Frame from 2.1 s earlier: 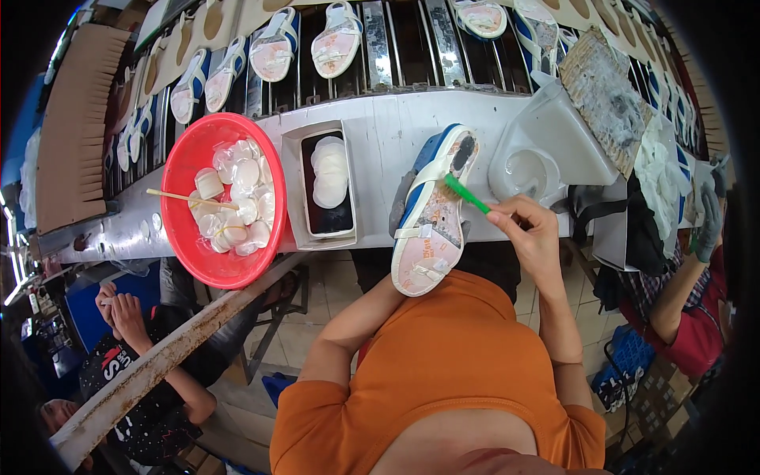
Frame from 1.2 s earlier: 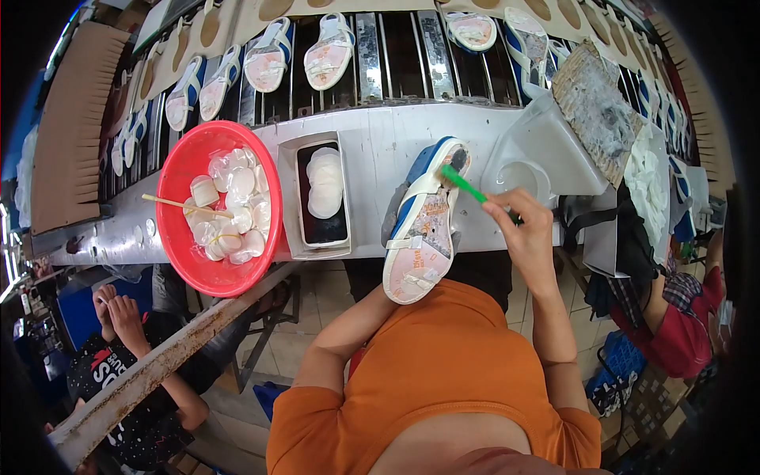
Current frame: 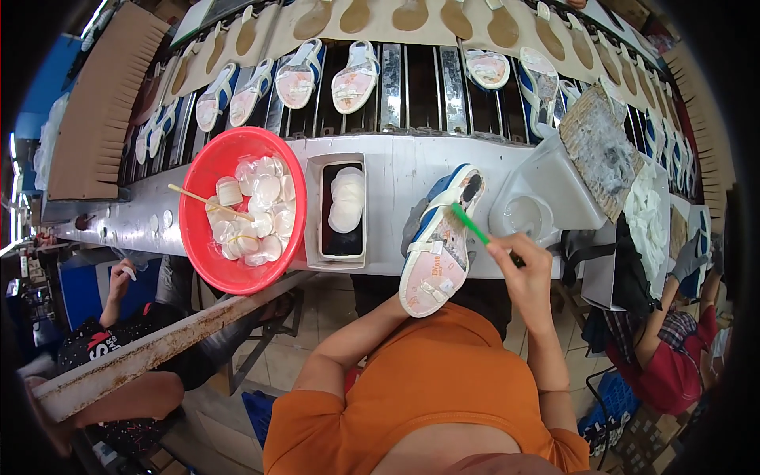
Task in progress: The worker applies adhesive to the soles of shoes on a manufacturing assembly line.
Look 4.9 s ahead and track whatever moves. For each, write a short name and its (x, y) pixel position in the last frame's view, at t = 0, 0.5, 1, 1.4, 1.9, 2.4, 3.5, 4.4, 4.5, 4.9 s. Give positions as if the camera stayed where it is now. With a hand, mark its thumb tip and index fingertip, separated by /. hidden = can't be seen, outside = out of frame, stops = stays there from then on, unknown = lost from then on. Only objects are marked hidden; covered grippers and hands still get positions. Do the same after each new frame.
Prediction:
green toothbrush: (474, 227) (462, 261) (462, 251) (486, 216) (419, 271) (449, 208) (463, 224) (534, 239) (528, 235) (535, 249)
white sandal on blue last: hidden hidden (443, 236) (443, 225) (430, 187) (423, 176) (434, 173) (417, 173) (419, 187) (413, 206)
right hand: (490, 249)/(491, 244) (484, 276)/(485, 265) (482, 272)/(486, 264) (483, 261)/(489, 256) (468, 260)/(472, 249) (469, 237)/(470, 225) (477, 251)/(480, 245) (543, 258)/(548, 254) (538, 256)/(542, 252) (544, 255)/(535, 257)

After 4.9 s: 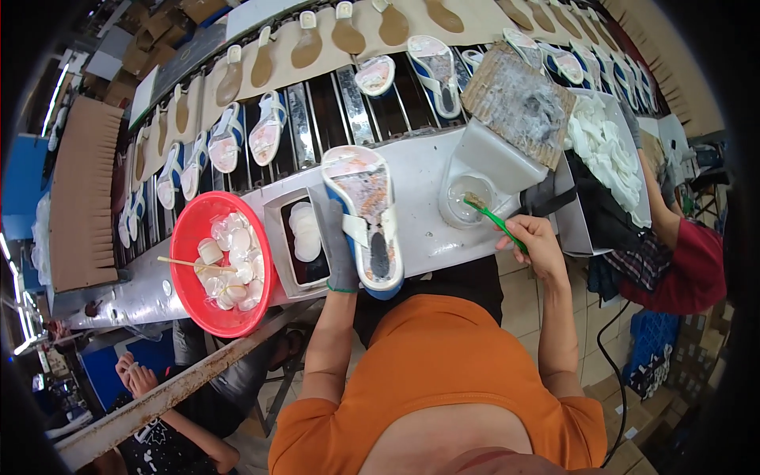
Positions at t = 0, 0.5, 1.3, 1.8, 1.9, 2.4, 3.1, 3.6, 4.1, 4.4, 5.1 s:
green toothbrush: (495, 221) (464, 201) (456, 184) (453, 209) (452, 219) (450, 261) (444, 258) (435, 242) (457, 287) (455, 251) (448, 232)
white sandal on blue last: (366, 218) (420, 216) (429, 221) (420, 215) (416, 212) (409, 201) (391, 197) (385, 184) (379, 176) (353, 178) (377, 178)
left hand: (330, 200)/(351, 183) (386, 210)/(408, 188) (409, 234)/(414, 196) (387, 213)/(405, 189) (382, 211)/(401, 187) (367, 199)/(386, 180) (357, 187)/(373, 167) (352, 168)/(370, 148) (332, 163)/(360, 135) (310, 186)/(322, 141) (330, 180)/(352, 147)
right hand: (506, 224)/(499, 228) (481, 206)/(482, 198) (468, 190)/(476, 181) (474, 210)/(485, 199) (473, 221)/(484, 210) (469, 246)/(480, 235) (467, 253)/(477, 240) (461, 254)/(473, 241) (480, 263)/(491, 249) (482, 245)/(493, 238) (476, 234)/(486, 220)

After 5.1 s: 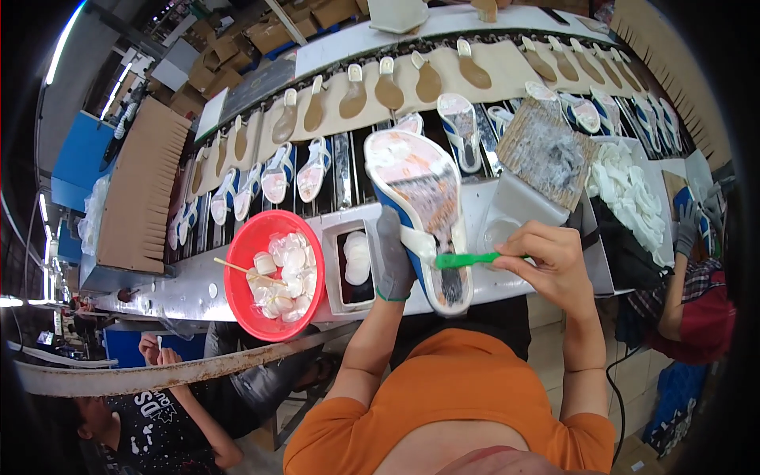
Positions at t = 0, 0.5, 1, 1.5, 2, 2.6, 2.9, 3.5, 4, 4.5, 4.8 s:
green toothbrush: (477, 259) (486, 211) (499, 243) (598, 148) (628, 154) (640, 174) (608, 160) (625, 193) (672, 175) (680, 193) (696, 227)
white sandal on blue last: (424, 217) (457, 242) (420, 237) (421, 248) (429, 259) stops
white fabric strip: hidden hidden hidden hidden hidden hidden hidden hidden (635, 163) (645, 190) (661, 218)
left hand: (385, 210)/(405, 187) (435, 244)/(448, 215) (393, 232)/(405, 211) (409, 229)/(404, 216) (440, 204)/(413, 177) (473, 159)/(483, 158) (475, 159)/(486, 161) (491, 164)/(501, 165) (562, 102)/(550, 71) (612, 142)/(607, 135) (627, 159)/(622, 134)
right hand: (500, 262)/(508, 250) (508, 219)/(517, 211) (521, 252)/(527, 238) (590, 176)/(602, 164) (614, 175)/(621, 175) (619, 176)/(625, 173) (593, 159)/(599, 158) (601, 175)/(608, 173) (635, 170)/(642, 169) (655, 191)/(657, 188) (670, 221)/(672, 218)

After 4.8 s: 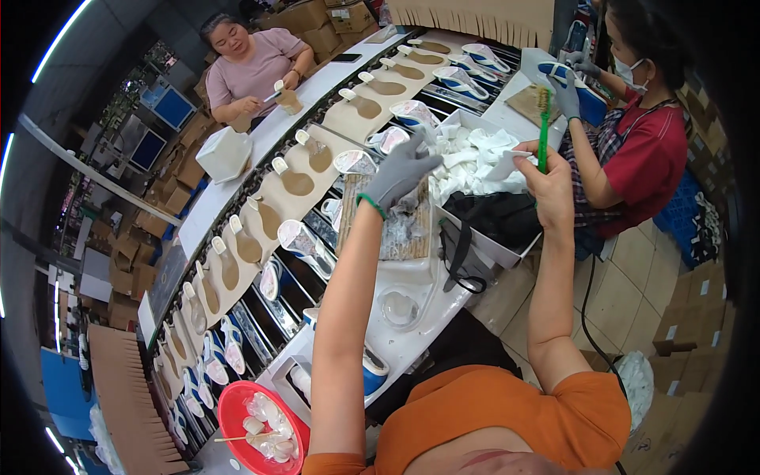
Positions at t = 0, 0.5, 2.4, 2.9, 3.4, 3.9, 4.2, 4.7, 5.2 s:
green toothbrush: (544, 133) (479, 143) (334, 305) (383, 371) (326, 277) (404, 181) (429, 177) (436, 191) (447, 233)
white sandal on blue last: (366, 362) (366, 362) (354, 349) (333, 353) (330, 353) (213, 344) (228, 325) stops
white sandal on blue last: (306, 247) (306, 247) (306, 247) (306, 247) (306, 247) (306, 247) (306, 247) (306, 247) (259, 269)
white fabric strip: (503, 166) (441, 200) (368, 361) (360, 344) (358, 350) hidden hidden hidden hidden
left hand: (436, 154)/(423, 133) (436, 224)/(427, 228) (332, 347)/(347, 323) (314, 350)/(328, 327) (304, 342)/(318, 320) (214, 321)/(217, 331) (234, 308)/(236, 314) (276, 253)/(250, 273) (265, 262)/(233, 277)
right hand: (513, 160)/(515, 153) (451, 183)/(454, 176) (352, 336)/(348, 316) (403, 361)/(386, 360) (345, 279)/(336, 271) (420, 204)/(412, 195) (443, 197)/(434, 189) (448, 213)/(439, 202) (426, 272)/(408, 270)

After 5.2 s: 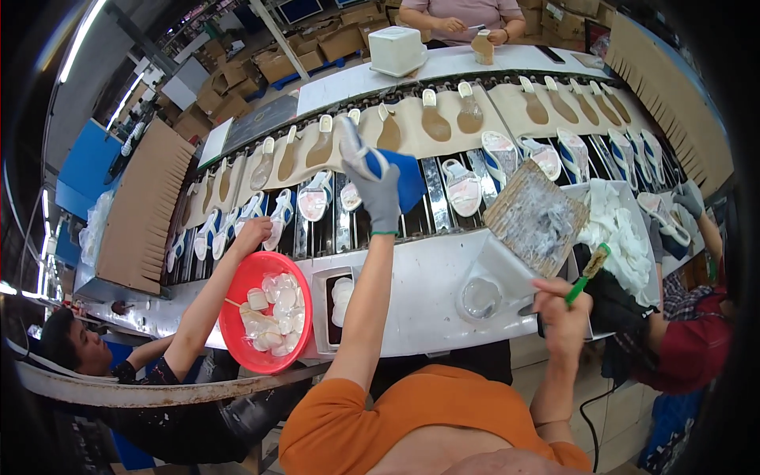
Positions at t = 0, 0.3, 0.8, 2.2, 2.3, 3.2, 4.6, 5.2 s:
green toothbrush: (584, 279) (480, 261) (503, 308) (451, 306) (449, 307) (457, 288) (451, 306) (443, 318)
white sandal on blue last: (380, 169) (361, 236) (390, 310) (428, 335) (427, 336) (427, 335) (433, 332) (437, 326)
left hand: (394, 168)/(350, 158) (311, 258)/(350, 195) (421, 316)/(404, 292) (442, 349)/(431, 320) (441, 349)/(431, 320) (442, 351)/(432, 322) (444, 352)/(436, 324) (449, 341)/(440, 313)
right hand: (547, 294)/(532, 280) (463, 268)/(437, 266) (510, 323)/(515, 311) (462, 320)/(463, 315) (460, 322)/(462, 316) (466, 300)/(470, 296) (463, 319)/(463, 314) (457, 337)/(455, 328)

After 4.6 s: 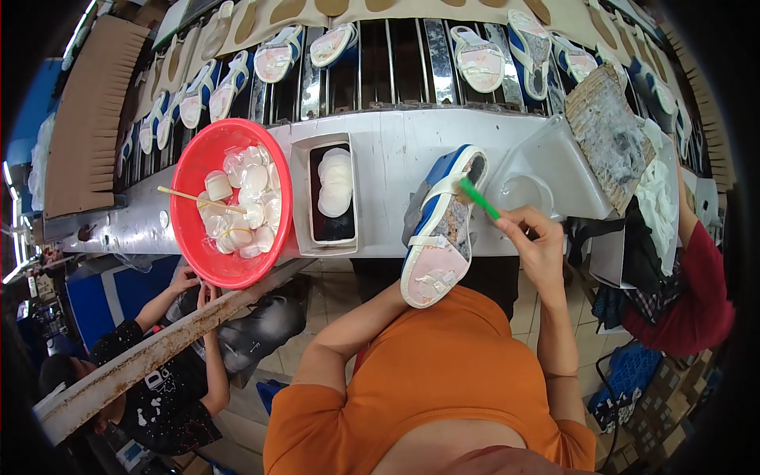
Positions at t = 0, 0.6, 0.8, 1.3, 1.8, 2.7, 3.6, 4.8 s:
green toothbrush: (484, 204) (483, 223) (472, 242) (456, 241) (447, 253) (470, 222) (530, 224) (549, 184)
white sandal on blue last: (442, 227) (449, 221) (447, 219) (449, 212) (442, 195) (421, 165) (409, 188) (496, 220)
left hand: (460, 258)/(453, 220) (468, 246)/(459, 207) (469, 241)/(460, 203) (464, 234)/(455, 195) (458, 218)/(438, 170) (443, 216)/(440, 190) (375, 169)/(402, 151) (481, 228)/(485, 190)
right hand: (499, 225)/(498, 218) (497, 251)/(499, 239) (498, 255)/(501, 242) (484, 261)/(485, 251) (486, 254)/(486, 238) (487, 246)/(489, 232) (543, 231)/(532, 234) (562, 199)/(567, 190)

